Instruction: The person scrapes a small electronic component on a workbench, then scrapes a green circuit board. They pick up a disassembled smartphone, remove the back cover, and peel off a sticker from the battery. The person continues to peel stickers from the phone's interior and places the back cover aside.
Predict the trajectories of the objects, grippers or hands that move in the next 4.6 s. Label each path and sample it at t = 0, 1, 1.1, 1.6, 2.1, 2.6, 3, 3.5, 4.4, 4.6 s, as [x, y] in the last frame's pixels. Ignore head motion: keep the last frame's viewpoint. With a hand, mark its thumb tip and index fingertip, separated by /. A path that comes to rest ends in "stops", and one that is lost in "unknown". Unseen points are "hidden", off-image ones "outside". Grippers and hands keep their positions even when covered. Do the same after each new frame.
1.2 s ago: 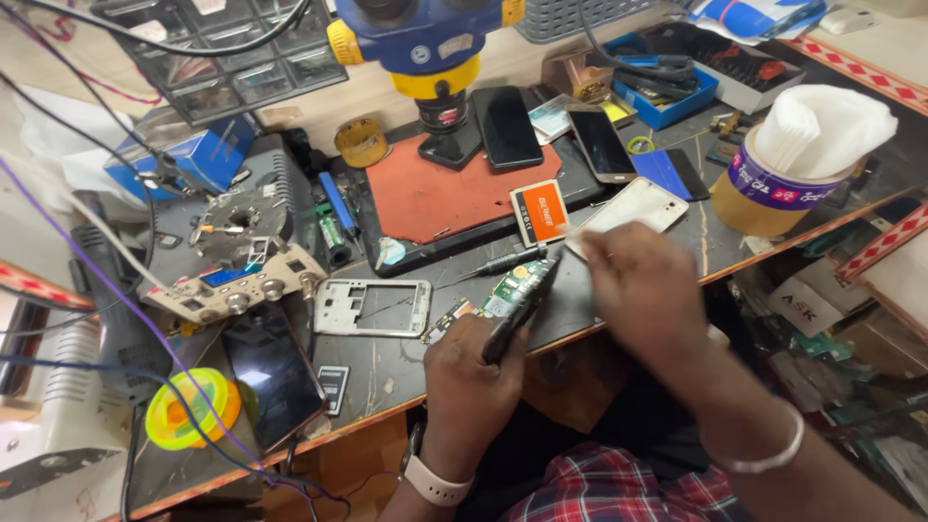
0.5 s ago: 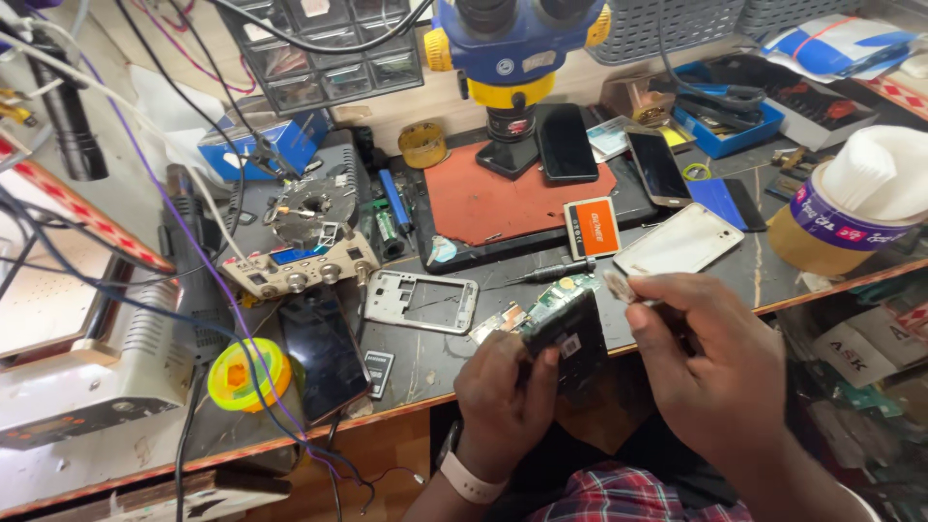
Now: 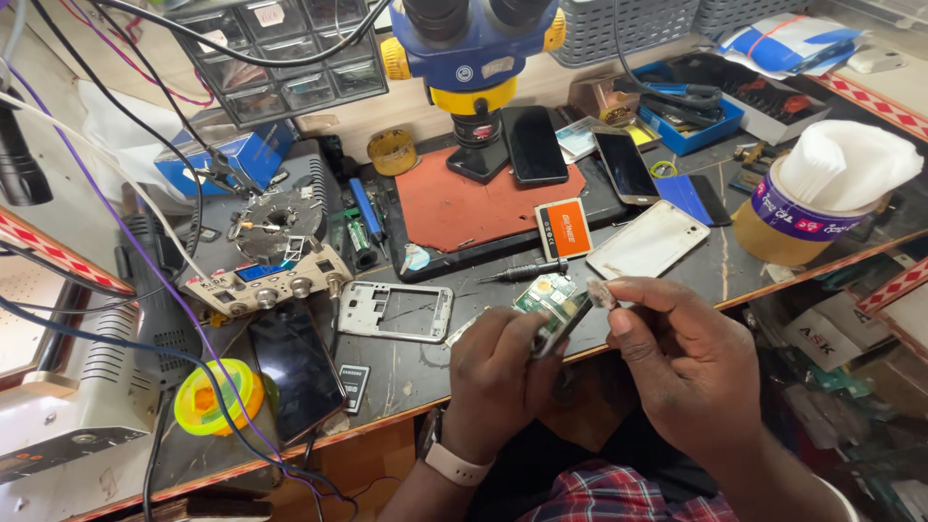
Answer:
black smartphone without back cover: [563, 325] [552, 309] [548, 310] [543, 312] [530, 371] [510, 378] [509, 375] [509, 358] [508, 358] [510, 368]
small cleaning brush with orange handle: [606, 297] [592, 264] [587, 293] [597, 243] [589, 303] [549, 343] [561, 299] [530, 370] [525, 371] [562, 283]
left hand: [560, 341]/[543, 317] [552, 321]/[551, 304] [552, 325]/[552, 303] [548, 321]/[547, 310] [525, 330]/[519, 267] [507, 322]/[526, 289] [503, 308]/[529, 283] [503, 302]/[526, 278] [504, 300]/[531, 275] [504, 306]/[529, 283]
right hand: [621, 322]/[616, 293] [596, 299]/[593, 276] [581, 316]/[581, 288] [607, 266]/[607, 247] [613, 333]/[608, 309] [576, 353]/[572, 337] [573, 334]/[569, 323] [551, 365]/[553, 356] [549, 368]/[555, 359] [576, 318]/[579, 300]

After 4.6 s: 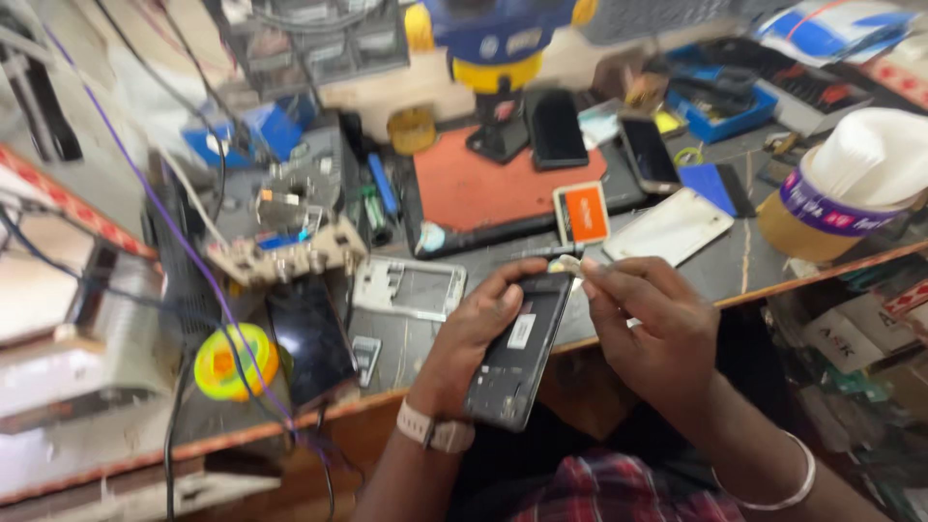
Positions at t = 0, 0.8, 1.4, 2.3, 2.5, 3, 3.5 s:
black smartphone without back cover: [519, 349] [500, 360] [576, 350] [605, 326] [604, 316] [588, 273] [576, 272]
small cleaning brush with orange handle: [576, 267] [533, 354] [602, 291] [636, 261] [644, 259] [693, 246] [639, 232]
left hand: [516, 287]/[543, 267] [496, 298]/[522, 275] [549, 304]/[562, 248] [567, 324]/[599, 292] [571, 306]/[600, 300] [555, 304]/[554, 267] [548, 308]/[549, 272]
right hand: [589, 303]/[593, 285] [556, 352]/[552, 331] [619, 315]/[608, 285] [640, 282]/[633, 254] [648, 283]/[652, 250] [691, 264]/[716, 238] [640, 246]/[638, 223]

